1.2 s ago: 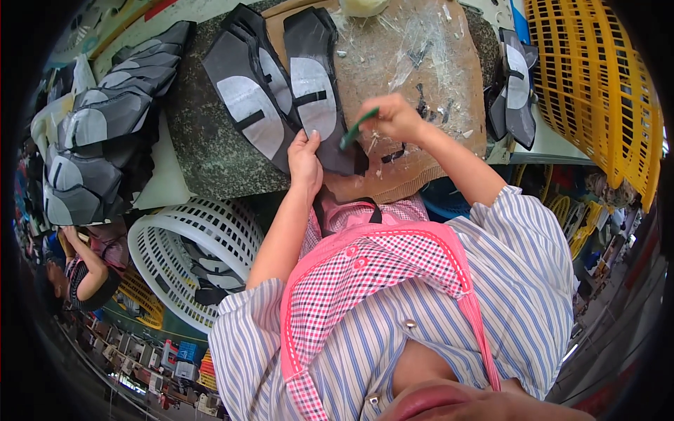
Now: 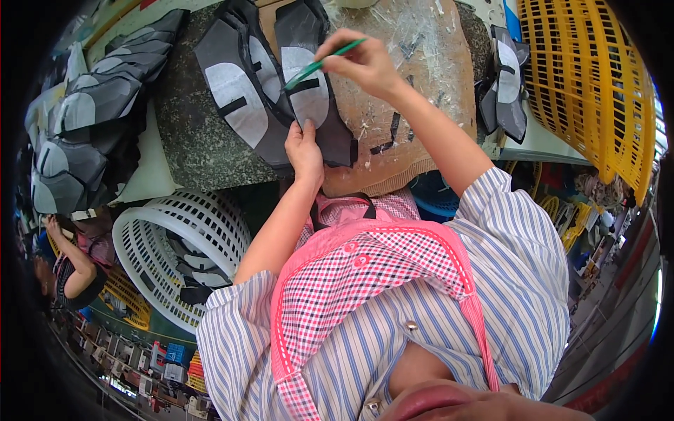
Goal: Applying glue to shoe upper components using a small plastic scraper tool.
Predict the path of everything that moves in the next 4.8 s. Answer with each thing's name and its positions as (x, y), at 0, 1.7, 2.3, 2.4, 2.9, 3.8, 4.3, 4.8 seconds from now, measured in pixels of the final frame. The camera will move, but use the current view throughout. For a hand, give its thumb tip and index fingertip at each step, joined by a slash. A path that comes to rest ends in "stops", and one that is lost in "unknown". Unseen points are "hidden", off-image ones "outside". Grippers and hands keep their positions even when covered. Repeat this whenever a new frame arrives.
green plastic scraper: (321, 63) (367, 79) (383, 55) (378, 43) (362, 85) (341, 63) (269, 116) (210, 191)
stack of grey shoe uppers: hidden hidden hidden hidden hidden hidden (208, 290) (209, 277)
grey shoe upper with white patch: (310, 86) (58, 193) stops
left hand: (310, 121)/(314, 115) (242, 126)/(212, 115) (274, 127)/(233, 108) (277, 127)/(234, 107) (285, 96)/(242, 87) (229, 154)/(211, 148) (206, 262)/(197, 273) (222, 263)/(216, 282)
right hand: (328, 64)/(325, 61) (375, 60)/(368, 53) (389, 38)/(382, 33) (387, 27)/(379, 22) (376, 61)/(372, 43) (332, 27)/(326, 36) (260, 90)/(257, 98) (197, 176)/(197, 177)

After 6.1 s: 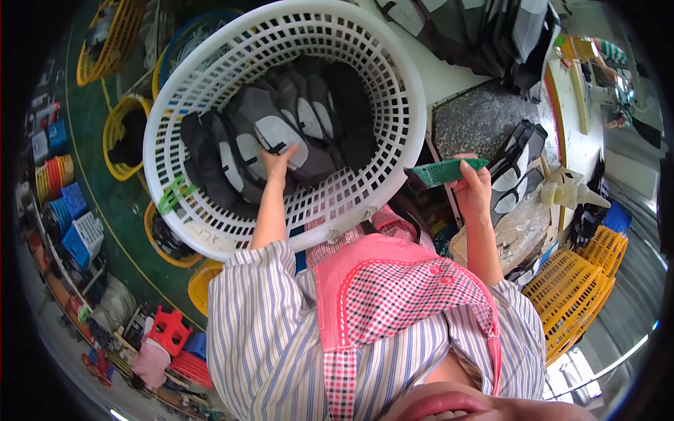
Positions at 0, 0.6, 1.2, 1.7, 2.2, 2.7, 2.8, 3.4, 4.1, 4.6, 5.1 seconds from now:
green plastic scraper: (444, 172) (464, 197) (512, 227) (523, 241) (506, 259) (519, 232) (515, 216) (515, 199) (503, 207) (520, 211) (528, 213)
stack of grey shoe uppers: (279, 137) (290, 125) (270, 130) (563, 141) (537, 200) (524, 189) (527, 188) (521, 171) (514, 180) (524, 179) (526, 184)
left hand: (294, 147)/(262, 139) (299, 126)/(286, 121) (228, 135)/(236, 116) (550, 126)/(546, 103) (517, 198)/(538, 177) (506, 190)/(522, 175) (507, 188)/(524, 171) (518, 159)/(524, 141) (522, 161)/(525, 155) (505, 168)/(508, 159) (491, 185)/(506, 182)
right hand: (465, 164)/(459, 160) (483, 195)/(477, 188) (521, 228)/(518, 224) (531, 249)/(530, 244) (513, 265)/(512, 260) (529, 226)/(527, 223) (525, 213)/(522, 210) (525, 197)/(521, 193) (511, 200)/(507, 197) (528, 201)/(524, 201) (542, 204)/(538, 203)

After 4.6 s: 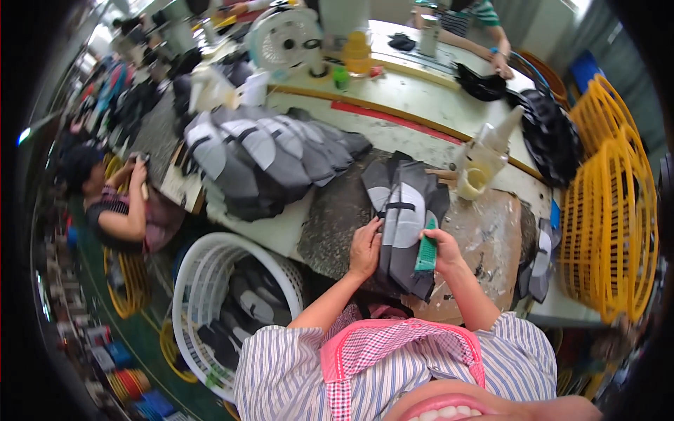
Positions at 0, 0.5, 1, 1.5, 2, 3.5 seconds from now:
green plastic scraper: (427, 248) (440, 239) (433, 238) (465, 262) (483, 197) (467, 166)
stack of grey shoe uppers: (403, 223) (412, 221) (404, 211) (405, 223) (407, 221) (425, 228)
left hand: (379, 235)/(380, 223) (394, 252)/(399, 238) (364, 229)/(376, 221) (394, 206)/(389, 181) (398, 210)/(381, 193) (402, 213)/(396, 196)
right hand: (428, 232)/(423, 237) (443, 218)/(438, 222) (436, 220)/(429, 219) (478, 248)/(466, 246) (496, 194)/(497, 188) (474, 165)/(477, 161)

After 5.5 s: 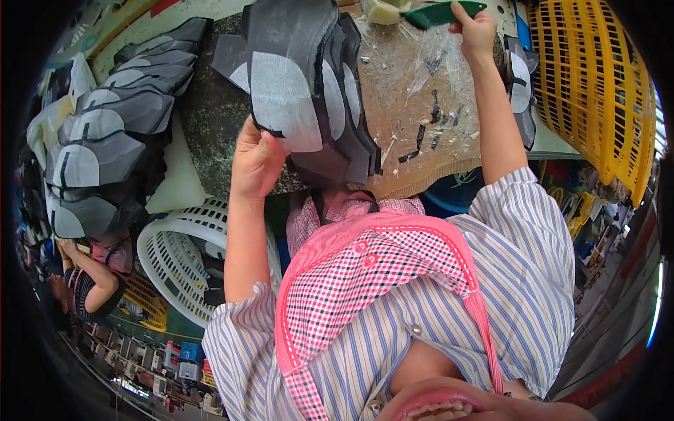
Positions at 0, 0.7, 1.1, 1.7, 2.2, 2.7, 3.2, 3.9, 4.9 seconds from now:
green plastic scraper: (440, 15) (317, 62) (347, 132) (339, 79) (336, 43) (318, 6) (373, 98) (364, 98) (400, 133)
grey shoe upper with white patch: (286, 93) (287, 100) (291, 96) (294, 94) (294, 89) (302, 86) (295, 80) (83, 192) (90, 213)
grey shoe upper with white patch: hidden hidden hidden hidden hidden hidden hidden (298, 86) (307, 72)
left hand: (264, 129)/(268, 103) (262, 88)/(270, 85) (263, 91)/(270, 87) (267, 83)/(274, 79) (258, 83)/(278, 72) (238, 98)/(277, 71) (276, 120)/(285, 89) (84, 211)/(71, 234) (331, 80)/(291, 57)
right hand: (467, 6)/(465, 14) (334, 59)/(333, 61) (346, 123)/(341, 120) (353, 86)/(354, 83) (359, 35)/(361, 26) (302, 23)/(313, 17) (357, 95)/(335, 71) (348, 90)/(328, 67) (388, 128)/(383, 90)

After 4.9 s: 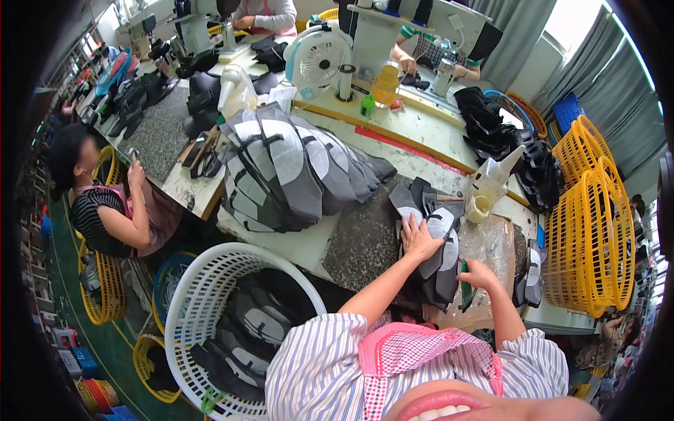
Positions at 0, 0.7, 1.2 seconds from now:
green plastic scraper: (465, 286) (455, 276) (499, 214)
left hand: (442, 242)/(425, 221) (431, 221)/(427, 204) (432, 226)/(432, 219)
right hand: (462, 280)/(462, 260) (457, 273)/(449, 253) (505, 212)/(502, 207)

